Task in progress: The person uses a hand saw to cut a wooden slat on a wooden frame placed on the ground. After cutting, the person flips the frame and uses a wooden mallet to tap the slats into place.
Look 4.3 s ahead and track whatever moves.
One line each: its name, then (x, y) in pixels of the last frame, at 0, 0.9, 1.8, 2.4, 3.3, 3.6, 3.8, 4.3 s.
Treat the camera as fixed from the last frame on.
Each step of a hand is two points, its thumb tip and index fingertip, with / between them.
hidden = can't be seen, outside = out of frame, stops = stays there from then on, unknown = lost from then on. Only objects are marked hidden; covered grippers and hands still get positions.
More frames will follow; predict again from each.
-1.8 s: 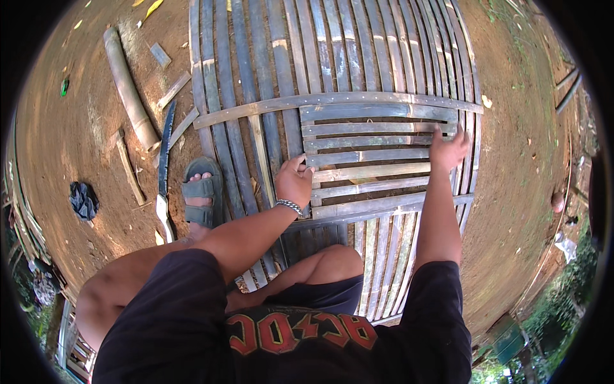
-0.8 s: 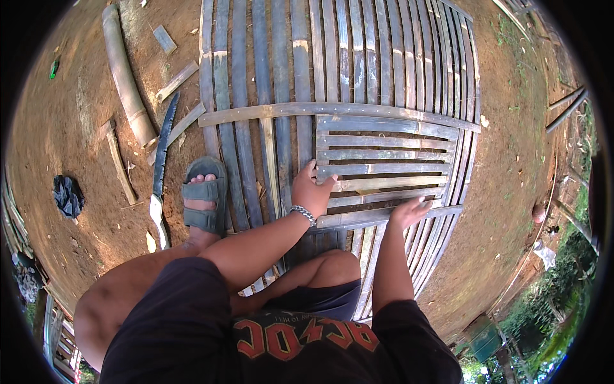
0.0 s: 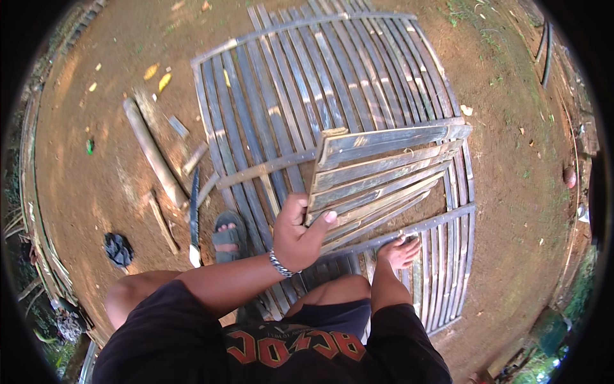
small slatted bamboo frame: (384, 178) (111, 139) (143, 156) (138, 156) (140, 157) stops
hand saw with black and white handle: (195, 235) (195, 235) (195, 235) (211, 242) (203, 225) (200, 225) (200, 220) (201, 211)
left hand: (329, 213)/(318, 204) (98, 189)/(91, 183) (167, 199)/(164, 187) (166, 185)/(162, 174) (164, 164)/(161, 148) (161, 166)/(160, 150) (167, 164)/(163, 150) (174, 165)/(161, 154)
right hand: (405, 236)/(419, 239) (408, 227)/(422, 229) (209, 281)/(207, 258) (214, 277)/(225, 261) (213, 268)/(215, 249) (209, 267)/(212, 247) (208, 257)/(212, 240) (209, 247)/(218, 232)

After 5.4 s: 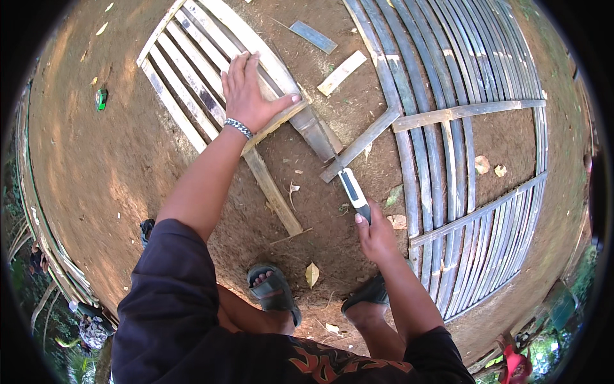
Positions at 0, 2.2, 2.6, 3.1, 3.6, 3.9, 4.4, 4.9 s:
hand saw with black and white handle: (342, 171) (326, 151) (324, 140) (320, 137) (348, 176) (324, 139) (344, 182) (327, 150)
left hand: (294, 97)/(256, 57) (290, 94)/(254, 52) (285, 88)/(254, 54) (272, 85)/(252, 54) stops
right hand: (358, 216)/(366, 199) (342, 201)/(353, 193) (341, 193)/(353, 185) (343, 192)/(355, 185) (353, 214)/(365, 206) (345, 193)/(356, 189) (351, 212)/(364, 204) (345, 202)/(360, 195)

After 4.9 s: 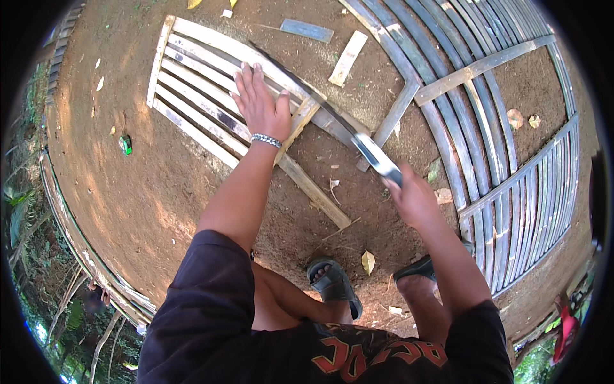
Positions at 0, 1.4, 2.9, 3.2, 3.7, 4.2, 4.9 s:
hand saw with black and white handle: (357, 137) (368, 161) (376, 170) (360, 149) (354, 141) (327, 105) (341, 106)
right hand: (386, 186)/(399, 176) (385, 195)/(399, 187) (390, 196)/(405, 186) (382, 184)/(396, 176) (378, 185)/(394, 177) (365, 165)/(383, 156) (369, 164)/(384, 161)

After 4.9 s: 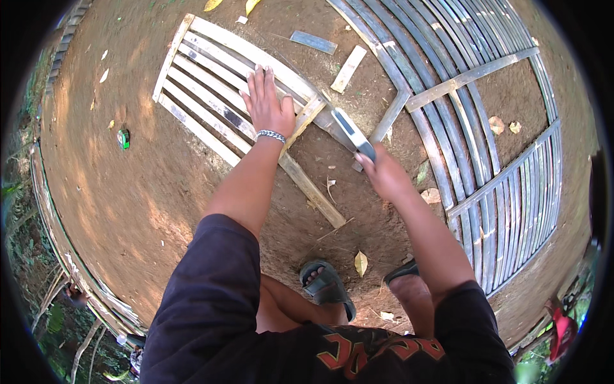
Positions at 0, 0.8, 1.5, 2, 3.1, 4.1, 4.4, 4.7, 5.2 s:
small slatted bamboo frame: (230, 89) (225, 95) (225, 97) (233, 90) (226, 88) (189, 124) (185, 162) (193, 159) (221, 149)
hand saw with black and white handle: (336, 112) (400, 147) (374, 180) (360, 203) stops
left hand: (284, 98)/(265, 70) (285, 98)/(266, 70) (231, 118)/(224, 106) (231, 145)/(225, 149) (226, 137)/(222, 140) (173, 172)/(182, 156) (194, 197)/(198, 182) (207, 186)/(212, 171) (283, 165)/(292, 158)
right hand: (360, 166)/(373, 163) (405, 189)/(414, 190) (396, 169)/(409, 148) (370, 208)/(376, 188) (389, 223)/(395, 207) (374, 227)/(379, 210) (362, 224)/(367, 207) (360, 227)/(365, 211) (352, 222)/(356, 204)

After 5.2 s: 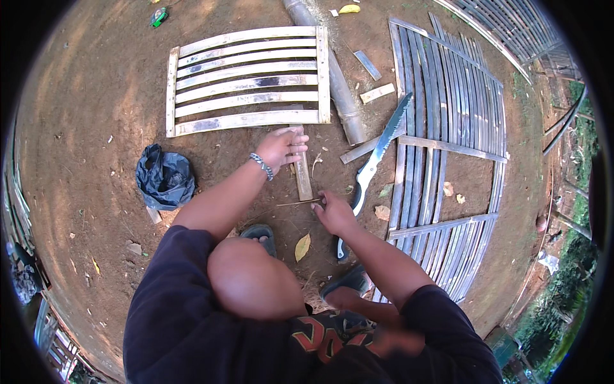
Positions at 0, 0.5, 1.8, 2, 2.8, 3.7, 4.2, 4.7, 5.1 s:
small slatted bamboo frame: (249, 81) (247, 79) (264, 79) (264, 80) (260, 83) (258, 83) (257, 83) (253, 84) (252, 84)
wooden-handled hammer: (300, 161) (296, 144) (362, 159) (375, 121) (368, 118) (377, 124) (369, 115) (397, 92) (393, 105)
left hand: (290, 126)/(295, 128) (245, 125)/(240, 110) (278, 124)/(283, 106) stops
right hand: (314, 207)/(321, 194) (295, 184)/(308, 163) (354, 204)/(351, 191) (368, 157)/(372, 148) (361, 149)/(368, 144) (381, 156)/(389, 144) (375, 154)/(383, 143) (382, 138)/(391, 127) (384, 144)/(392, 139)

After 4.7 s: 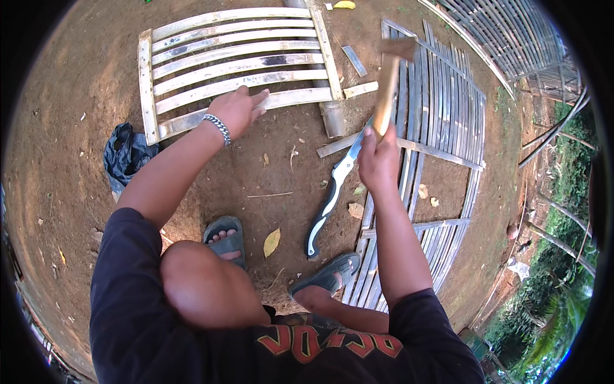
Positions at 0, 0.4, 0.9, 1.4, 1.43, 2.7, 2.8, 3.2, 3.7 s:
wooden-handled hammer: (388, 88) (382, 101) (415, 100) (354, 121) (354, 124) (357, 126) (360, 118) (367, 85) (385, 68)
left hand: (259, 110)/(266, 91) (260, 112)/(266, 93) (261, 114)/(267, 95) (263, 115)/(267, 96) (264, 115)/(268, 95) (266, 120)/(269, 99) (267, 118)/(271, 97) (262, 117)/(265, 97) (260, 119)/(265, 99)
right hand: (365, 134)/(375, 124) (366, 141)/(374, 137) (372, 132)/(375, 132) (354, 145)/(361, 144) (349, 149)/(356, 148) (348, 154)/(353, 153) (353, 148)/(359, 144) (368, 112)/(375, 103) (374, 102)/(378, 99)

